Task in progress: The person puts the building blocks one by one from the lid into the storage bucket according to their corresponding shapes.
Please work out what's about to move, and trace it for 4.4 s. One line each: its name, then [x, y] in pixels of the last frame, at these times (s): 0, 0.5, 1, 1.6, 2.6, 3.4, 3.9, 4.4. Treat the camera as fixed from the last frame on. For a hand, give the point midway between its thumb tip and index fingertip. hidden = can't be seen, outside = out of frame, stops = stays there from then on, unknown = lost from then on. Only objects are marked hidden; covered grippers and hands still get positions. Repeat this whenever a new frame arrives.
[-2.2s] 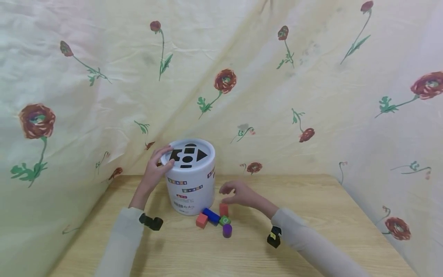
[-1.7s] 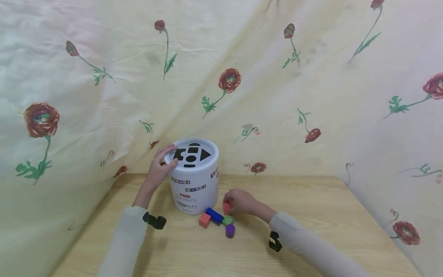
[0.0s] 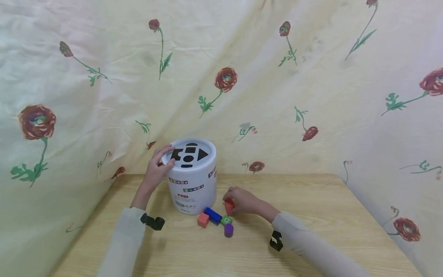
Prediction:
red triangular block: [229, 207] [231, 205] [231, 189] [225, 161] [202, 150] [201, 151] [201, 151] hidden
right hand: [234, 209] [235, 206] [235, 188] [233, 159] [210, 147] stops

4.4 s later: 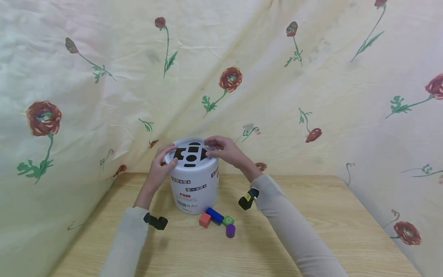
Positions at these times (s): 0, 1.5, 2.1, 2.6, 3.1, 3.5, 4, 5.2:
red cube block: [205, 219] [205, 219] [205, 219] [205, 219] [205, 219] [205, 219] [205, 219] [196, 201]
right hand: [213, 148] [227, 158] [214, 200] [208, 217] [209, 220] [209, 220] [210, 221] [202, 202]

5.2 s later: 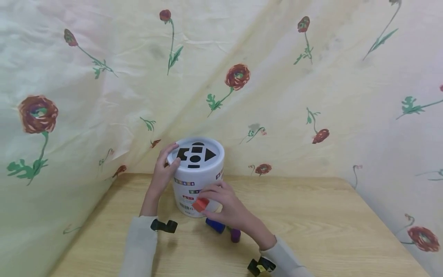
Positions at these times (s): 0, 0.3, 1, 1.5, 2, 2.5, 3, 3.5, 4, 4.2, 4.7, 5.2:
red cube block: [201, 204] [205, 189] [203, 145] [201, 143] [198, 143] [198, 145] [197, 146] hidden hidden hidden hidden hidden
right hand: [207, 206] [212, 190] [210, 147] [206, 143] [202, 143] [202, 145] [202, 146] [202, 145] [202, 145] [202, 145] [204, 143] [206, 150]

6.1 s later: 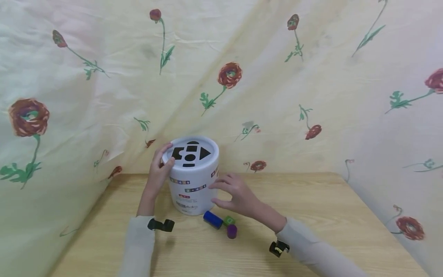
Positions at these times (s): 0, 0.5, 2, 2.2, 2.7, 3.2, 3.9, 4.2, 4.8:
blue cylinder block: [213, 219] [213, 219] [210, 223] [209, 224] [208, 226] [205, 226] [197, 206] [195, 199] [195, 174]
right hand: [218, 195] [217, 214] [212, 223] [210, 224] [209, 226] [207, 226] [202, 207] [201, 199] [203, 173]

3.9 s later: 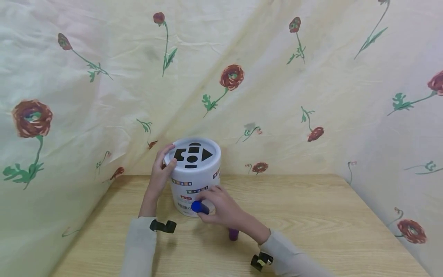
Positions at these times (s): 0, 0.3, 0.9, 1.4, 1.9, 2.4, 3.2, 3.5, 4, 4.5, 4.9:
blue cylinder block: [199, 208] [198, 201] [197, 176] [197, 151] [196, 142] [194, 147] [193, 151] [193, 151] [193, 152] hidden hidden
right hand: [204, 208] [203, 201] [205, 174] [205, 147] [205, 136] [203, 142] [202, 145] stops

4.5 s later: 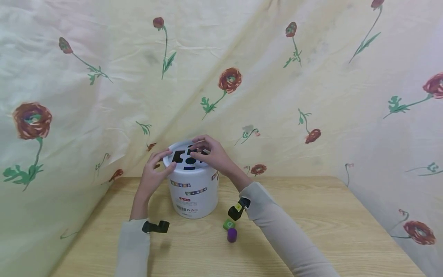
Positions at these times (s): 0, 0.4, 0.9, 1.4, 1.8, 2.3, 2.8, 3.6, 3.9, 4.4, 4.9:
right hand: [199, 147] [199, 148] [199, 149] [203, 147] [217, 153] [228, 177] [233, 214] [238, 229] [240, 233] [237, 231] [234, 230]

